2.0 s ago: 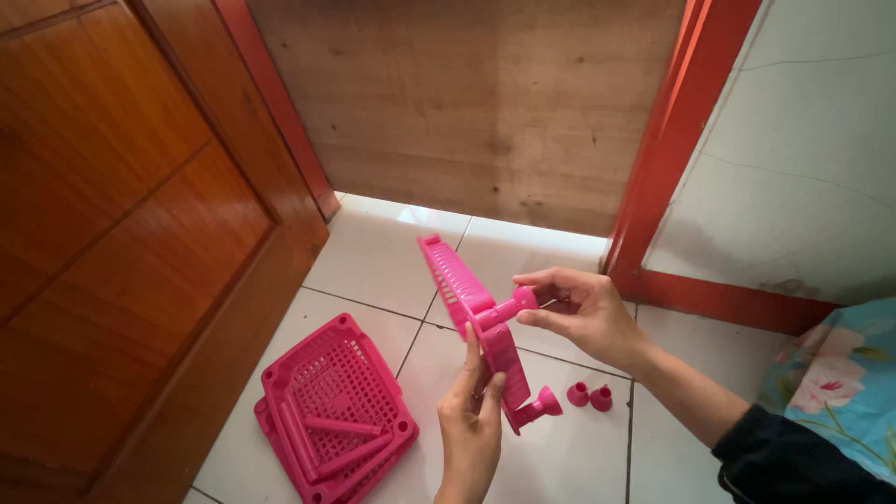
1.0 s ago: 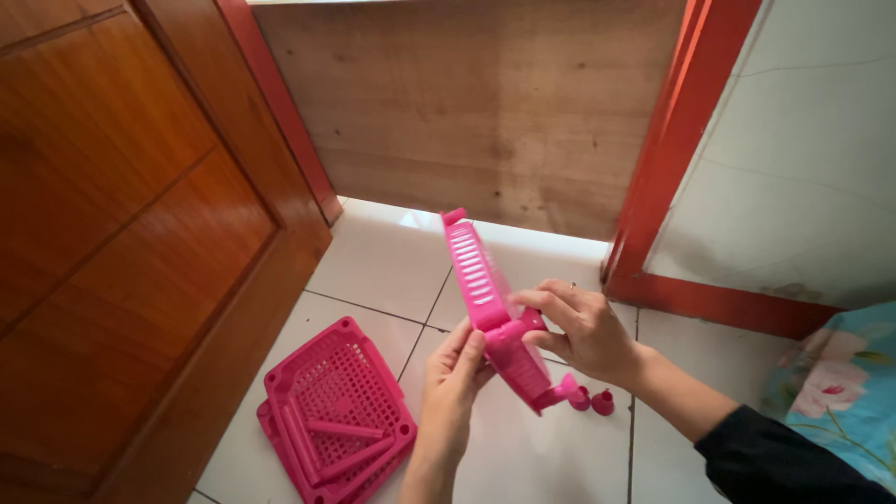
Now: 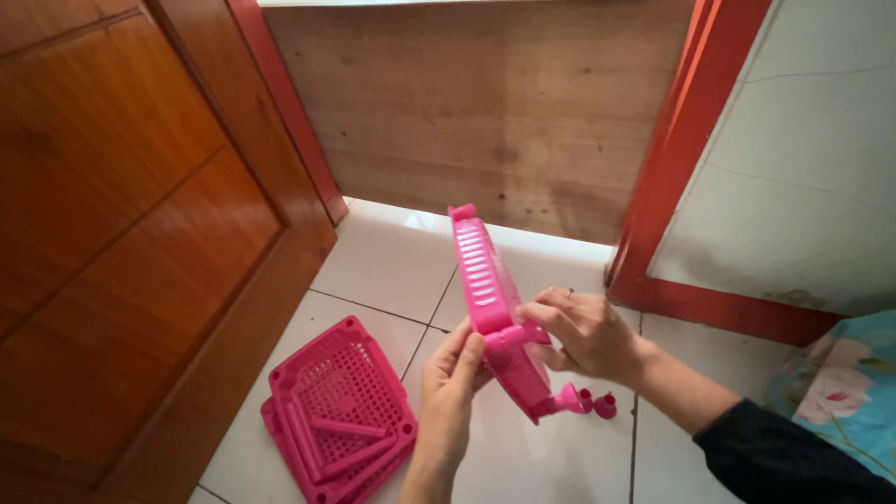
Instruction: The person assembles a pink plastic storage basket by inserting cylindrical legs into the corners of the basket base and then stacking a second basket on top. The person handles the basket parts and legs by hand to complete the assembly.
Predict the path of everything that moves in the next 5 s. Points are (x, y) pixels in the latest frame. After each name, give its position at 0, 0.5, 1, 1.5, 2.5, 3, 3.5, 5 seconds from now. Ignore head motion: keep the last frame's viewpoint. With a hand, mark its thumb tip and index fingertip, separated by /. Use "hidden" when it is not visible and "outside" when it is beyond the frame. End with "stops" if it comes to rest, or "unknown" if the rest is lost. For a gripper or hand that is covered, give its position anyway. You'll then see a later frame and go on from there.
pink perforated basket base with feet: (500, 314) (490, 311) (465, 275) (504, 307) (462, 266) (508, 305) (484, 261) (471, 262)
left hand: (475, 335)/(490, 309) (485, 338)/(489, 306) (503, 346)/(491, 309) (501, 347)/(506, 312) (505, 358)/(488, 317) (499, 352)/(502, 313) (515, 361)/(498, 314) (511, 367)/(492, 322)
right hand: (528, 342)/(525, 311) (531, 317)/(528, 325) (527, 310)/(537, 355) (545, 327)/(547, 334) (529, 318)/(531, 352) (538, 322)/(547, 335) (544, 311)/(527, 345) (516, 324)/(503, 357)

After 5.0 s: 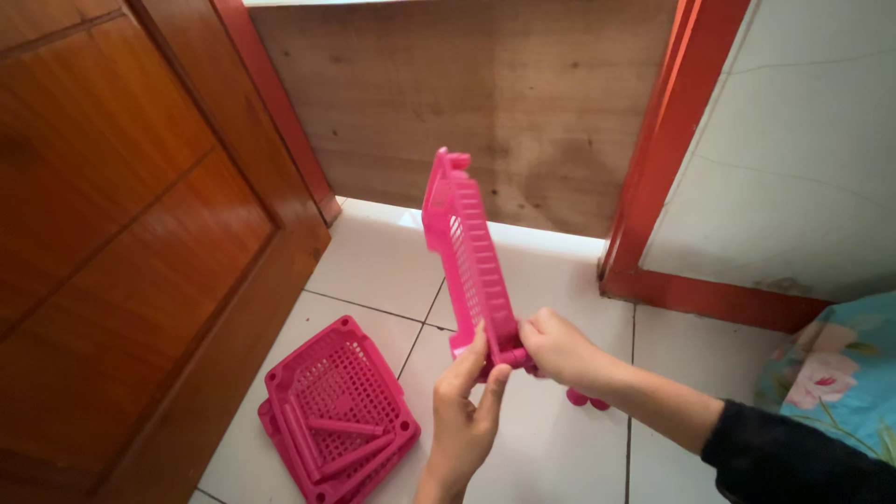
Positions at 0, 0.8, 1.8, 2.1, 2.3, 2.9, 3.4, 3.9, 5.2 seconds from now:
pink perforated basket base with feet: (468, 260) (455, 283) (466, 314) (473, 326) (479, 330) (471, 333) (464, 332) (451, 310) (467, 297)
pink flared plastic foot: hidden hidden (547, 371) (548, 387) (552, 394) (543, 394) (540, 391) (508, 379) (509, 383)
pink flared plastic foot: (577, 396) (577, 396) (577, 396) (577, 396) (571, 405) (532, 274) (483, 322) (500, 327) (518, 346)
left hand: (509, 365)/(489, 320) (408, 306)/(405, 274) (430, 329)/(438, 305) (452, 338)/(462, 317) (455, 341)/(465, 319) (450, 342)/(463, 321) (440, 343)/(454, 320) (461, 346)/(455, 314) (466, 350)/(467, 314)
right hand: (514, 322)/(501, 355) (521, 338)/(524, 356) (571, 348)/(564, 344) (584, 398)/(570, 393) (579, 405)/(574, 407) (548, 284)/(545, 264) (498, 338)/(500, 312) (512, 349)/(492, 302) (509, 369)/(518, 326)

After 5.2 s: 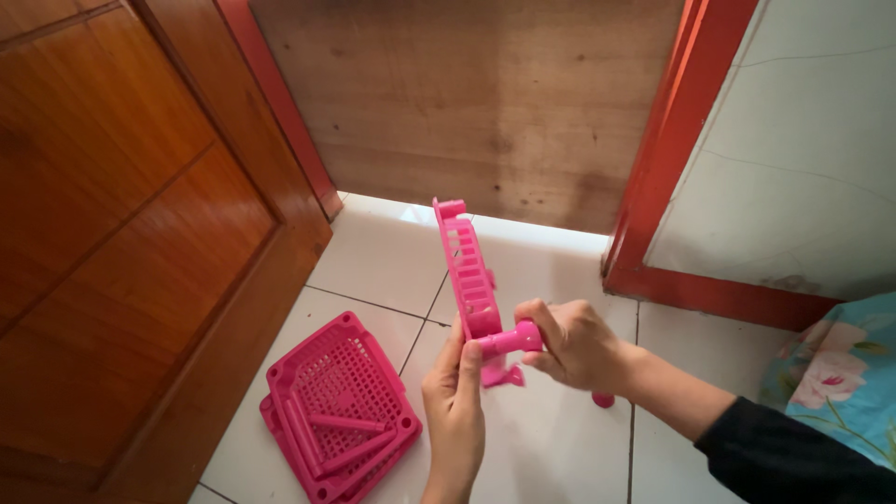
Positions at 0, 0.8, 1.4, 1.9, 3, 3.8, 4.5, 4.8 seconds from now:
pink perforated basket base with feet: (472, 290) (495, 338) (485, 324) (465, 286) (463, 301) (485, 335) (483, 342) (472, 336)
pink flared plastic foot: (514, 377) (561, 423) (536, 408) hidden (490, 265) (494, 297) (495, 310) (478, 298)
pink flared plastic foot: (526, 336) hidden hidden hidden (528, 374) (548, 399) (552, 408) (543, 395)
pink flared plastic foot: (603, 398) (603, 398) hidden hidden hidden (599, 404) (557, 311) (515, 309)
left hand: (471, 343)/(471, 307) (468, 345)/(490, 321) (471, 361)/(479, 326) (492, 361)/(479, 323) (401, 309)/(438, 301) (463, 344)/(482, 328) (458, 351)/(484, 340) (448, 346)/(478, 337)
right hand: (514, 362)/(523, 320) (515, 338)/(525, 321) (522, 334)/(523, 349) (520, 320)/(509, 354) (530, 351)/(539, 362) (598, 398)/(588, 382) (567, 313)/(554, 293) (526, 321)/(521, 312)

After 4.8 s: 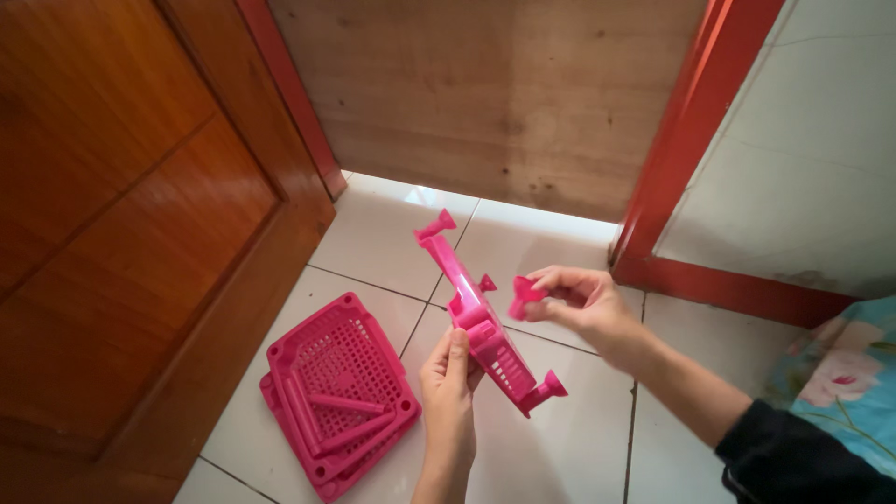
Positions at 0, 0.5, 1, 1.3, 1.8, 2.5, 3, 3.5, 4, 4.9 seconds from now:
pink perforated basket base with feet: (479, 322) (475, 316) (467, 304) (467, 304) (509, 305) (467, 240) (512, 322) (535, 339) (468, 260) (497, 301)
pink flared plastic foot: (486, 283) (481, 275) (469, 261) (467, 264) (513, 258) (520, 271) (525, 280) hidden hidden hidden
pink flared plastic foot: (552, 385) (552, 380) (544, 369) (539, 374) (576, 397) (579, 406) (580, 413) (611, 439) (593, 425) (565, 402)
pink flared plastic foot: (525, 295) (507, 304) (508, 303) (514, 304) (568, 328) (549, 304) hidden hidden hidden hidden
left hand: (454, 332)/(484, 323) (449, 334)/(476, 316) (461, 331)/(477, 306) (462, 328)/(481, 307) (506, 340)/(520, 308) (518, 334)/(504, 287) (483, 328)/(510, 307) (493, 348)/(524, 323) (522, 358)/(503, 308) (513, 346)/(518, 315)
right hand: (535, 308)/(530, 299) (516, 320)/(506, 314) (518, 319)/(507, 310) (520, 317)/(523, 289) (544, 346)/(551, 297) (551, 291)/(546, 317) (532, 330)/(536, 300) (548, 316)/(554, 327) (550, 300)/(551, 335) (551, 303)/(551, 325)

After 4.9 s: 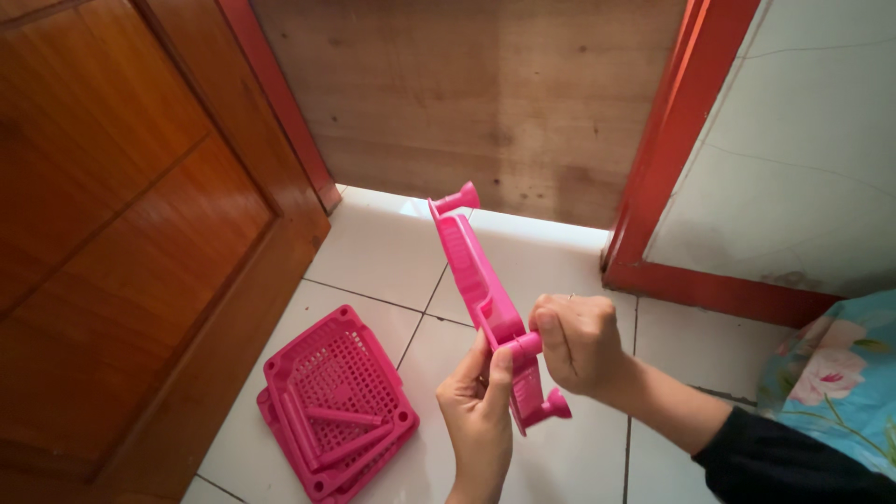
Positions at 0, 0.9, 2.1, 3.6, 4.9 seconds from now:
pink perforated basket base with feet: (490, 308) (466, 275) (505, 339) (505, 365) (505, 365)
pink flared plastic foot: hidden (533, 368) (585, 368) (577, 411) (577, 411)
left hand: (504, 351)/(509, 321) (517, 371)/(504, 336) (454, 409)/(466, 383) (369, 443)/(364, 404) (410, 447)/(398, 422)
right hand: (539, 307)/(541, 329) (513, 341)/(530, 371) (586, 345)/(587, 339) (595, 358)/(596, 352) (590, 353)/(587, 352)

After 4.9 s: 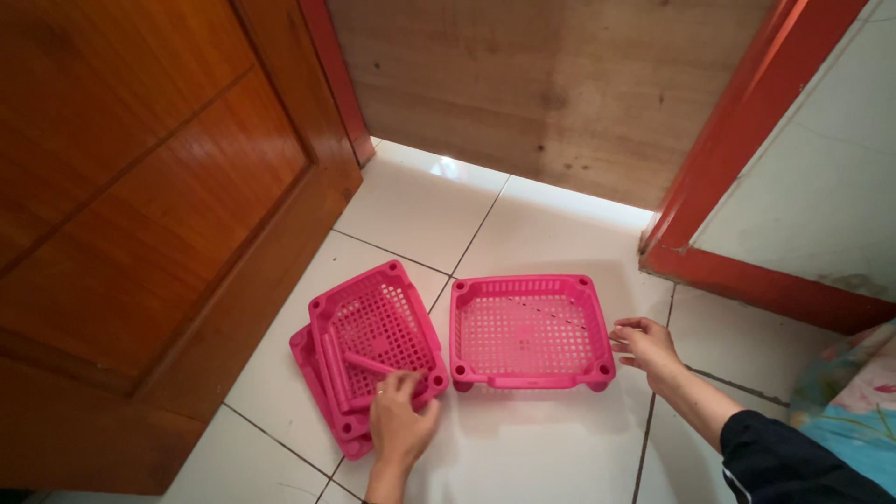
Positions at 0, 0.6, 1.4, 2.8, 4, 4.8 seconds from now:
pink cylindrical plastic leg: (379, 368) (377, 330) (630, 323) (626, 345) (620, 343) (615, 343)
left hand: (429, 401)/(419, 375) (406, 347)/(395, 346) (581, 388)/(581, 363) (569, 378)/(572, 374) (567, 381)/(570, 374) (393, 389)/(406, 380)
right hand: (620, 328)/(617, 326) (613, 322)/(610, 319) (621, 344)/(625, 333) (619, 360)/(620, 351) (609, 351)/(623, 345) (569, 386)/(588, 392)

